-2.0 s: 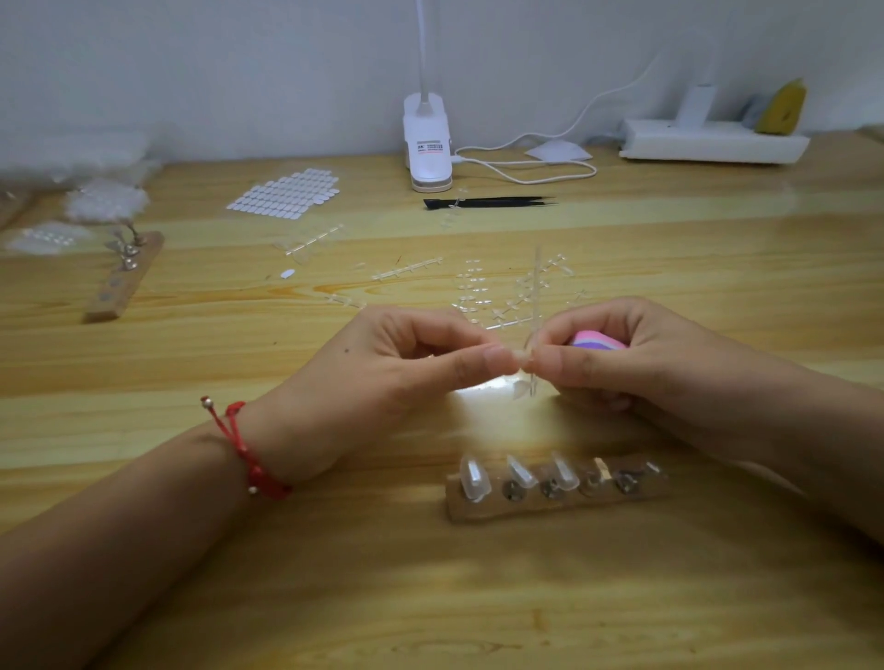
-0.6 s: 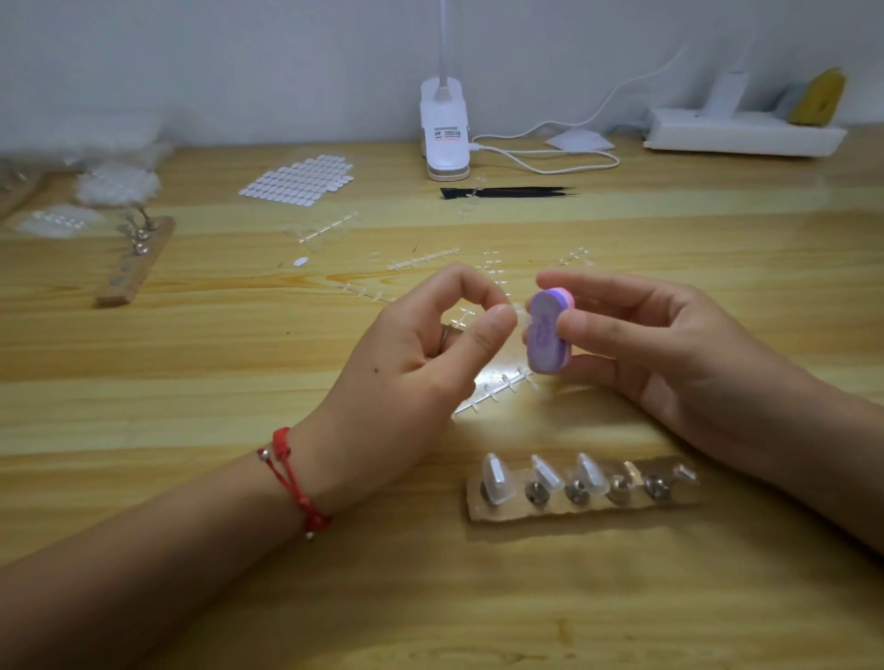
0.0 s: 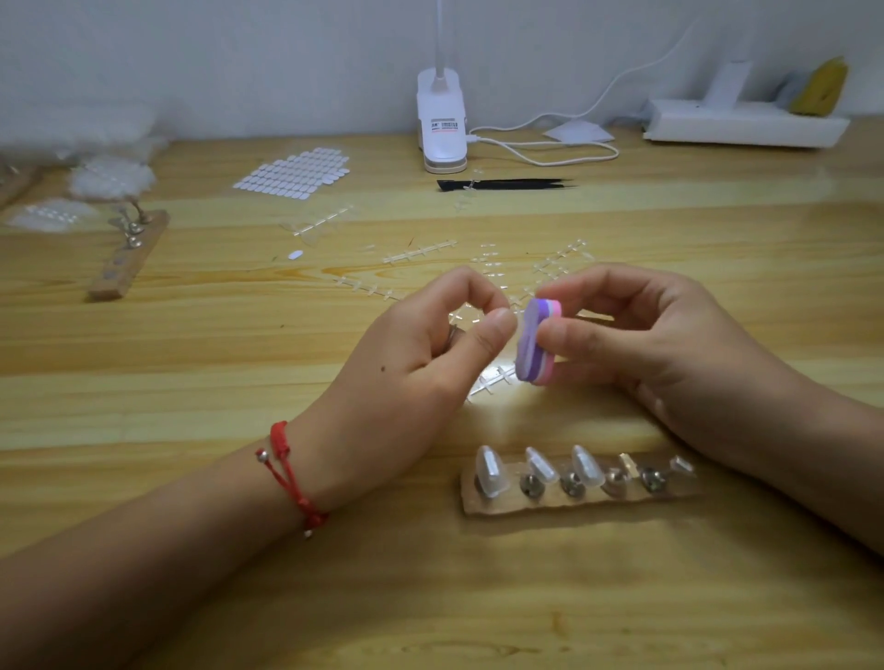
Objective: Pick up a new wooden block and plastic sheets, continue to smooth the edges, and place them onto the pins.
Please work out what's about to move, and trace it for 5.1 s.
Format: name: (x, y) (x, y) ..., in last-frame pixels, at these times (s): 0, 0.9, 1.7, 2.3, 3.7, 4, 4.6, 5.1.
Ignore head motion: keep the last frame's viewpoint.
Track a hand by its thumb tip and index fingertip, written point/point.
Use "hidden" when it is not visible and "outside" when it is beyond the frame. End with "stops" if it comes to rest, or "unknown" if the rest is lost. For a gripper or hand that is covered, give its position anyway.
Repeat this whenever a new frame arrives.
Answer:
purple and pink nail buffer: (537, 340) (545, 327) (547, 321) (534, 347) (532, 356) (542, 329) (533, 351) (537, 344)
right hand: (558, 339)/(534, 306) (565, 331)/(540, 301) (573, 322)/(547, 297) (555, 342)/(530, 309) (538, 370)/(524, 324) (567, 317)/(531, 287) (537, 350)/(515, 308) (537, 349)/(515, 300)

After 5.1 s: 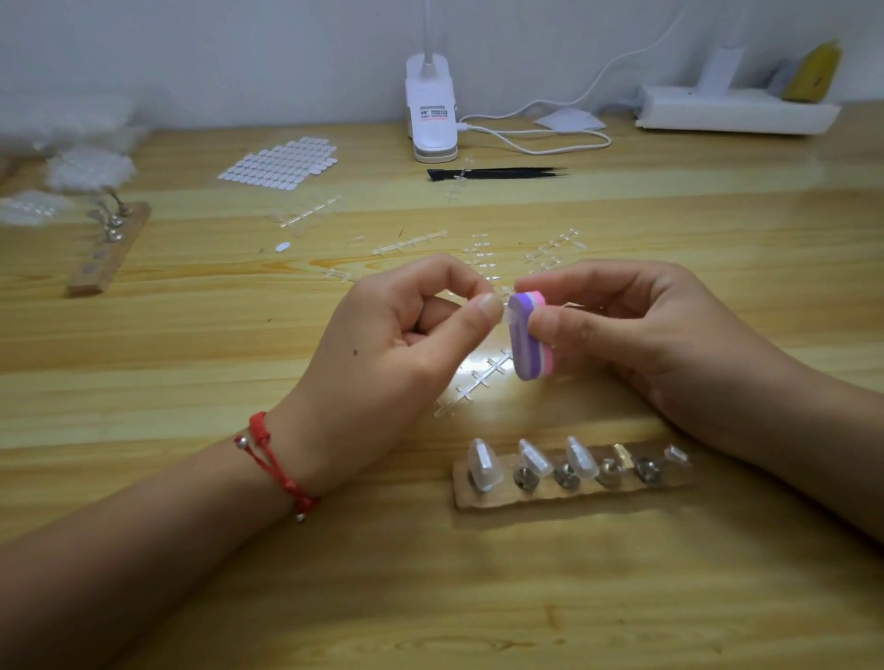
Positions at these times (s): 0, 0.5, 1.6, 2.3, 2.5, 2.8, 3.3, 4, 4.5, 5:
purple and pink nail buffer: (529, 334) (524, 339) (619, 290) (676, 330) (670, 330) (666, 325) (664, 314) (634, 317) (654, 340) (652, 340)
clear plastic nail-tip strip: (474, 383) (474, 383) (474, 383) hidden hidden hidden hidden hidden (560, 212) (551, 220)
clear artificial nail tip: (504, 297) (480, 271) (527, 288) (580, 333) (625, 435) (632, 453) (620, 456) stops
clear artificial nail tip: hidden hidden (529, 366) (529, 366) (529, 366) (529, 366) (529, 366) (540, 315) (548, 274) (558, 292)
left hand: (505, 302)/(495, 331) (480, 268)/(473, 297) (523, 300)/(531, 314) (610, 343)/(587, 302) (669, 476)/(639, 425) (669, 494)/(629, 446) (581, 340)/(511, 315) (520, 314)/(511, 262) (558, 294)/(554, 281) (556, 297)/(558, 307)
right hand: (529, 338)/(507, 289) (533, 359)/(514, 305) (536, 308)/(525, 310) (595, 241)/(552, 270) (597, 244)/(543, 265) (601, 242)/(544, 267) (600, 237)/(545, 261) (531, 332)/(527, 333) (580, 273)/(541, 268) (571, 299)/(601, 309)

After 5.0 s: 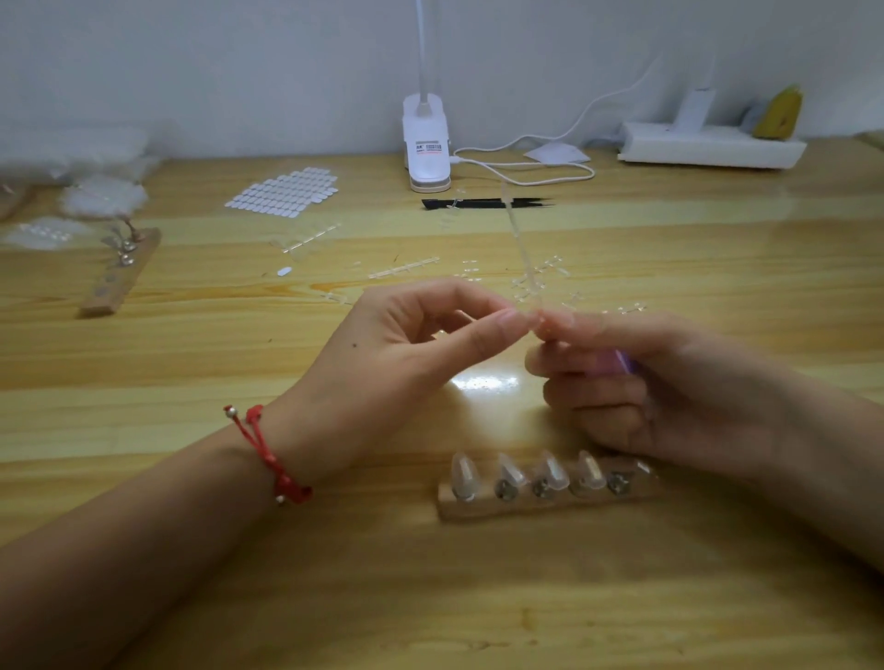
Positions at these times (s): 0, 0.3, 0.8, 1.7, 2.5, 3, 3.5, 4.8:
purple and pink nail buffer: (612, 362) (611, 314) (522, 332) (520, 329) (531, 313) (526, 317) (523, 321) (635, 320)
clear plastic nail-tip strip: (522, 256) (514, 311) (504, 383) stops
clear artificial nail tip: (532, 318) (498, 306) (496, 308) (504, 314) (506, 326) (506, 328) (502, 321) (526, 326)
left hand: (528, 323)/(532, 332) (511, 309)/(496, 326) (495, 309)/(499, 332) (503, 320)/(503, 340) (504, 329)/(501, 349) (502, 326)/(502, 352) (497, 316)/(496, 340) (524, 334)/(531, 335)
right hand: (541, 325)/(568, 335) (525, 316)/(521, 298) (543, 333)/(499, 291) (541, 326)/(517, 301) (553, 311)/(527, 285) (551, 315)/(521, 292) (548, 328)/(533, 299) (527, 342)/(524, 320)

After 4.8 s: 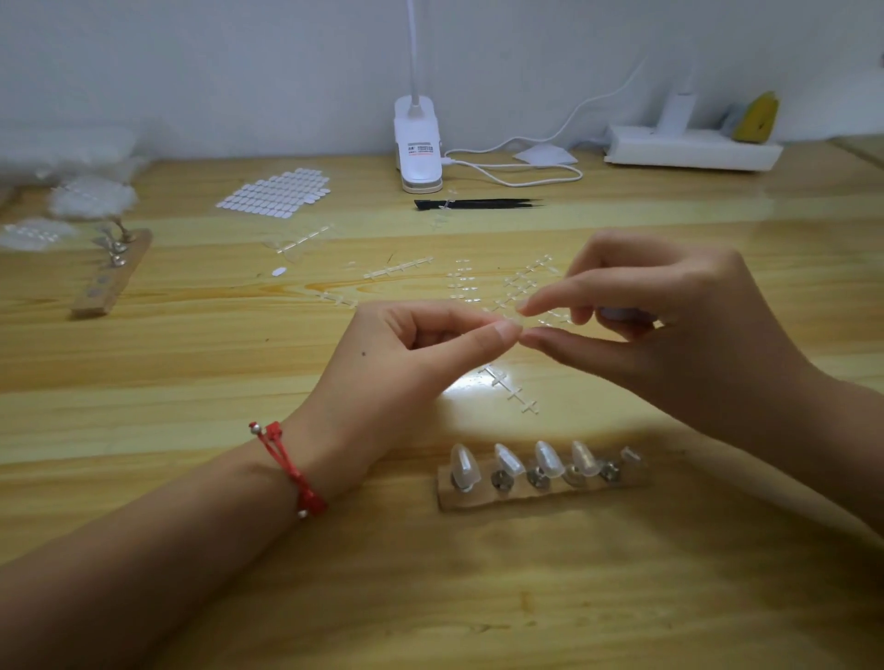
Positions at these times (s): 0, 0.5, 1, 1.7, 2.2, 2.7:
purple and pink nail buffer: (624, 315) hidden hidden (724, 430) outside hidden
wooden block with five pins: (543, 485) (543, 485) (543, 485) (543, 485) outside hidden
clear artificial nail tip: (521, 322) (640, 423) (642, 455) (637, 459) hidden hidden
left hand: (519, 330)/(525, 331) (501, 330)/(523, 335) (501, 333)/(520, 343) (500, 333)/(523, 338) (507, 339)/(493, 330) unknown
right hand: (522, 338)/(518, 316) (658, 447)/(633, 423) (654, 518)/(630, 493) (658, 563)/(593, 465) outside unknown

